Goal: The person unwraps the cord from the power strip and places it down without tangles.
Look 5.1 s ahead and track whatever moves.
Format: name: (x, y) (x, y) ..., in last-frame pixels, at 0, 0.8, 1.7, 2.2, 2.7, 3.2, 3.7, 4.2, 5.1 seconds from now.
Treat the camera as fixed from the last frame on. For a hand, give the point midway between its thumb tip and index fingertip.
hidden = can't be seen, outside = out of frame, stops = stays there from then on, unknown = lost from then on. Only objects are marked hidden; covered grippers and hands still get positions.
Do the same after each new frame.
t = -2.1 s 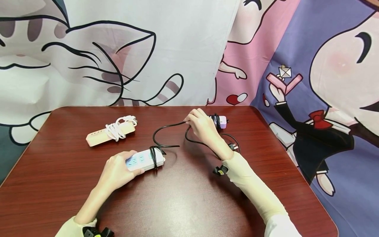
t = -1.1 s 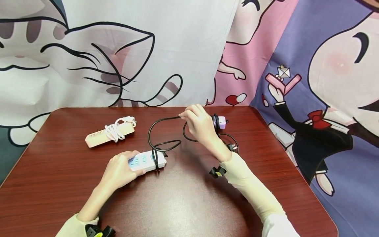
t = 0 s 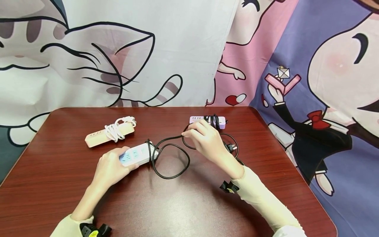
white and blue power strip with black cord: (138, 155) (136, 154) (137, 153) (139, 156) (139, 157) (139, 155) (135, 155) (136, 158) (124, 168)
left hand: (132, 158) (129, 157) (131, 157) (132, 159) (133, 159) (132, 158) (129, 158) (131, 161) (119, 169)
right hand: (186, 133) (188, 139) (173, 141) (160, 145) (158, 148) (160, 152) (167, 152) (169, 145) (179, 146)

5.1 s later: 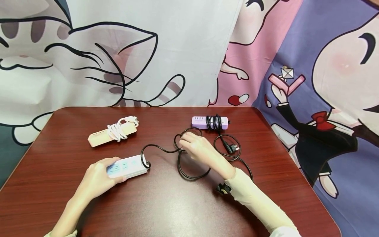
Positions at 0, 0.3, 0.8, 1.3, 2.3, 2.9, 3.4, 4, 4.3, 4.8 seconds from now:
white and blue power strip with black cord: (127, 168) (122, 168) (110, 170) (98, 170) (101, 170) (115, 164) stops
left hand: (121, 169) (117, 170) (104, 172) (91, 173) (88, 171) (131, 139) (168, 119) (186, 117) (193, 115) (198, 119)
right hand: (182, 147) (187, 152) (182, 160) (169, 164) (174, 158) (191, 142) (205, 127) (214, 119) (216, 116) (219, 118)

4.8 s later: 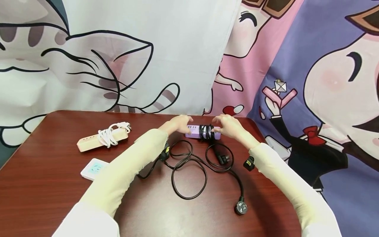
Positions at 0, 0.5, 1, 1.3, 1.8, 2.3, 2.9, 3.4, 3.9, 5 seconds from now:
purple power strip with black cord: (203, 132) (205, 132) (203, 132) (201, 131) (200, 130) (199, 129) (200, 124) (198, 122) (195, 123) (191, 126)
left hand: (192, 127) (195, 130) (194, 132) (192, 131) (192, 132) (190, 130) (191, 125) (189, 124) (187, 125) (182, 127)
right hand: (212, 127) (216, 131) (214, 130) (212, 128) (212, 126) (215, 132) (209, 134) (208, 131) (209, 129) (216, 122)

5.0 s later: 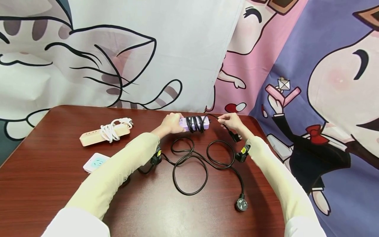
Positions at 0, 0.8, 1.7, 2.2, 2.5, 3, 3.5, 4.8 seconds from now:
right hand: (218, 120) (224, 125) (226, 128) (228, 127) (229, 124) (230, 117) (231, 111) (237, 100)

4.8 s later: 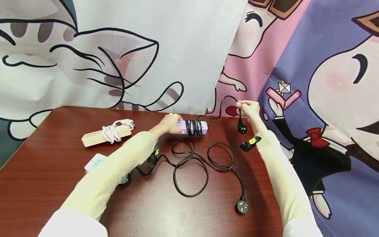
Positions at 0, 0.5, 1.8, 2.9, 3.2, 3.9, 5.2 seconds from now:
purple power strip with black cord: (191, 127) (190, 127) (186, 123) (185, 124) (184, 124) stops
left hand: (182, 127) (180, 126) (176, 123) (176, 124) stops
right hand: (238, 103) (239, 102) (247, 116) (239, 126) (234, 126) (228, 129) (195, 121)

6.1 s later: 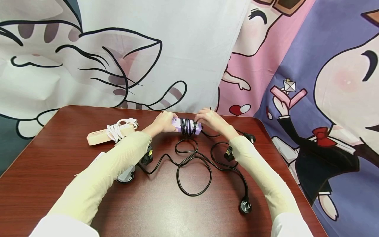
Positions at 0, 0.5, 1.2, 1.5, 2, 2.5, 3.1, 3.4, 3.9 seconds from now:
right hand: (196, 122) (198, 125) (200, 129) (204, 127) (207, 123) (210, 120) (212, 119) (213, 119) (215, 122)

